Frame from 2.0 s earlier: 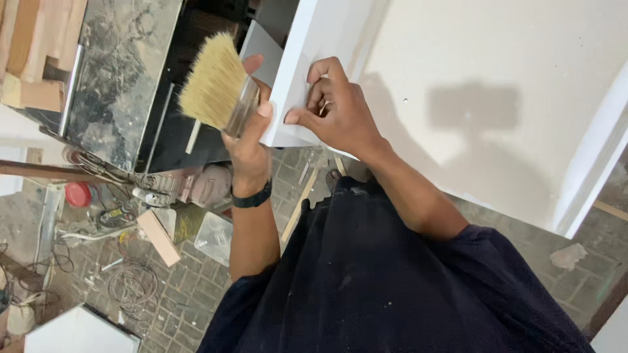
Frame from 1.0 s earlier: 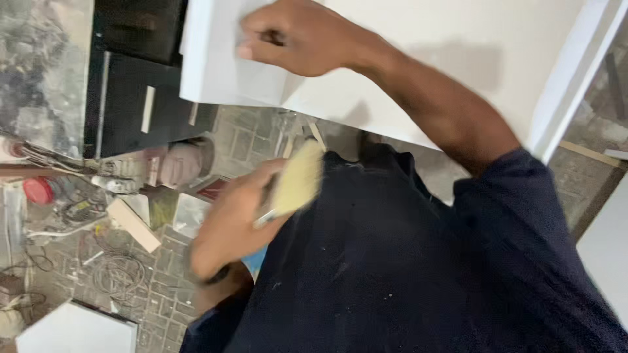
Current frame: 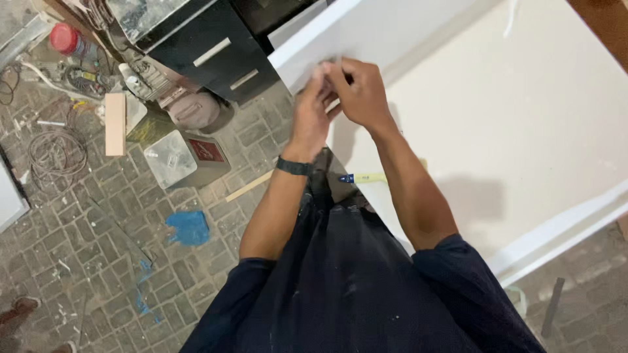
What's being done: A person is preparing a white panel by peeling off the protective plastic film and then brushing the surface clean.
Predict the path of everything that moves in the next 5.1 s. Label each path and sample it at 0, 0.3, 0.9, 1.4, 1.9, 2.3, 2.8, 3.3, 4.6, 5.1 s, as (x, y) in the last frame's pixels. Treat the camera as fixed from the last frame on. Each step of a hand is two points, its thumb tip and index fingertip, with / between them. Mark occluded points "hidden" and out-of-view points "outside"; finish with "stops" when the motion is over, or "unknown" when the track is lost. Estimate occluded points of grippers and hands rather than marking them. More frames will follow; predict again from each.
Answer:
clear protective plastic film: (358, 57) (364, 56) (365, 64) (346, 71) (360, 77) (355, 83) (362, 82) (349, 93) (337, 92) (332, 90)
left hand: (318, 78)/(341, 78) (333, 64)/(351, 55) (334, 82)/(357, 90) (358, 89)/(372, 137) (330, 100)/(351, 107) (357, 114)/(370, 127) (310, 106)/(349, 117) (325, 101)/(332, 125) (299, 95)/(300, 84) (299, 96)/(303, 84)
right hand: (329, 67)/(336, 96) (339, 82)/(345, 106) (358, 65)/(383, 73) (331, 95)/(334, 98) (347, 95)/(373, 106) (316, 109)/(330, 113) (350, 107)/(364, 113) (341, 127)/(342, 133) (316, 108)/(310, 119) (317, 107)/(312, 120)

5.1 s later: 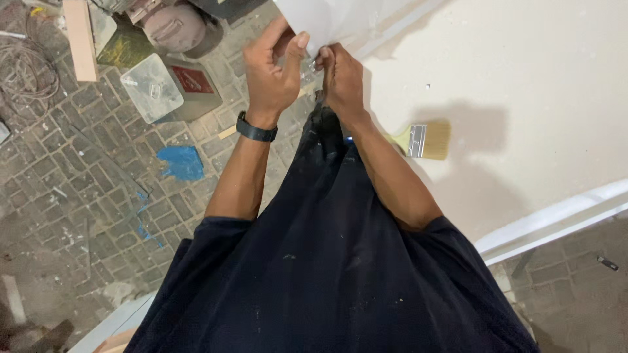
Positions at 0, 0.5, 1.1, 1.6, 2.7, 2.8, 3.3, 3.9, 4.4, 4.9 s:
clear protective plastic film: (348, 27) (363, 15) (354, 34) (352, 34) (348, 33) (348, 31) (344, 31) (343, 29) (336, 28) (345, 26)
left hand: (303, 44)/(311, 23) (303, 48)/(300, 25) (303, 44)/(292, 41) (303, 43)/(289, 40) (306, 52)/(296, 51) (306, 56)/(274, 59) (306, 54)/(297, 47) (305, 53)/(298, 45) (306, 50)/(294, 48) (308, 46)/(299, 44)
right hand: (326, 53)/(319, 67) (328, 69)/(334, 52) (327, 76)/(324, 65) (316, 66)/(327, 63) (324, 66)/(326, 61) (325, 65)/(327, 60) (330, 67)/(330, 62) (323, 64)/(325, 59) (356, 72)/(354, 69) (331, 60)/(329, 59)

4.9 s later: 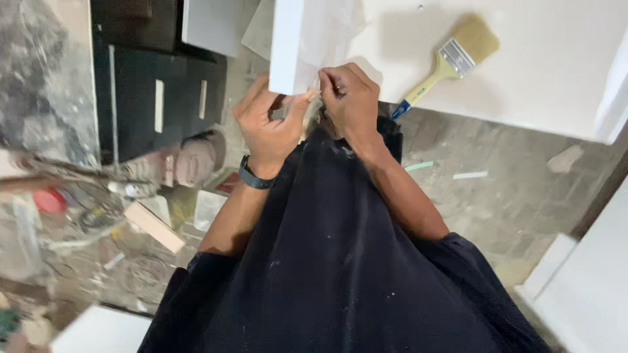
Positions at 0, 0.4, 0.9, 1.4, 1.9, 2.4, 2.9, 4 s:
clear protective plastic film: (324, 47) (337, 30) (337, 46) (340, 52) (331, 53) (337, 44) (338, 51) (346, 38)
small scrap of clear plastic film: (312, 100) (289, 111) (298, 117) (304, 122) stops
left hand: (311, 91)/(301, 96) (300, 108)/(298, 101) (329, 79)/(332, 64) (337, 68)/(338, 60) (358, 52)/(360, 58) (332, 80)/(339, 67) (345, 69)/(348, 62) (372, 69)/(348, 78)
right hand: (324, 78)/(321, 80) (332, 72)/(334, 72) (339, 67)/(340, 67) (342, 65)/(345, 60) (332, 81)/(336, 74) (349, 66)/(347, 47) (337, 89)/(345, 53) (353, 57)/(358, 44)

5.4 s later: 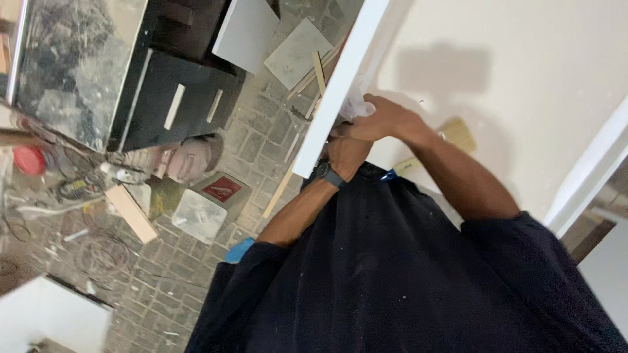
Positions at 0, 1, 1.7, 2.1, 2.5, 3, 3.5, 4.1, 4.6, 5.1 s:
clear protective plastic film: (357, 106) (333, 93) (357, 79) (358, 63) (361, 66) (356, 74) (357, 70) (380, 54) (390, 43) (401, 28)
left hand: (367, 129)/(365, 133) (343, 82)/(302, 115) (350, 79)/(313, 110) (354, 75)/(319, 110) (349, 69)/(314, 101) (343, 65)/(318, 103) (353, 53)/(319, 88) (337, 67)/(299, 102) (338, 69)/(299, 108) (336, 67)/(301, 101)
right hand: (339, 141)/(357, 102) (376, 94)/(367, 99) (411, 53)/(394, 63) (398, 41)/(383, 51) (350, 115)/(364, 60) (363, 82)/(362, 92) (350, 88)/(368, 88) (388, 60)/(410, 51) (411, 35)/(439, 32) (435, 19)/(464, 25)

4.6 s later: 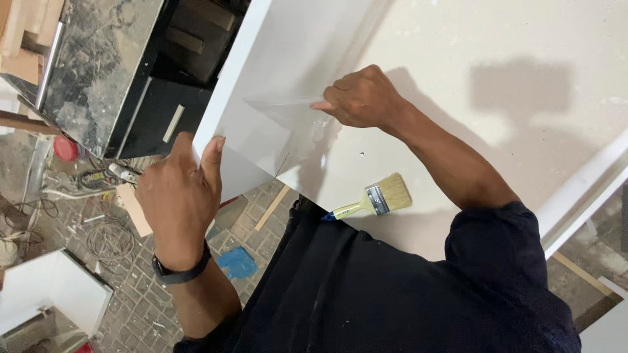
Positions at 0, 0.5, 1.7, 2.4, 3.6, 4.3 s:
clear protective plastic film: (297, 116) (312, 102) (297, 103) (300, 91) (295, 111) (314, 94)
left hand: (220, 144)/(196, 168) (216, 143)/(196, 163) (226, 140)/(197, 171) (237, 132)/(202, 160) (286, 103)/(228, 97) (272, 103)/(231, 91)
right hand: (313, 112)/(346, 109) (339, 99)/(372, 104) (319, 116)/(313, 112) (319, 126)/(317, 107) (299, 133)/(319, 131) (337, 105)/(365, 112)

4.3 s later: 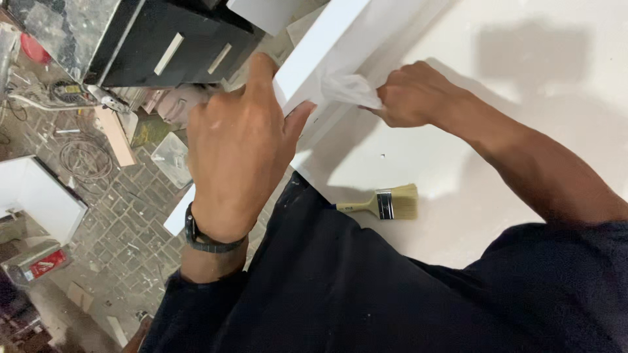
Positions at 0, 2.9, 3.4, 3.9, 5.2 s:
clear protective plastic film: (348, 86) hidden hidden outside outside
left hand: (309, 113)/(265, 97) (305, 106)/(278, 65) (305, 84)/(278, 80) (291, 71)/(302, 63) (303, 55)/(316, 46)

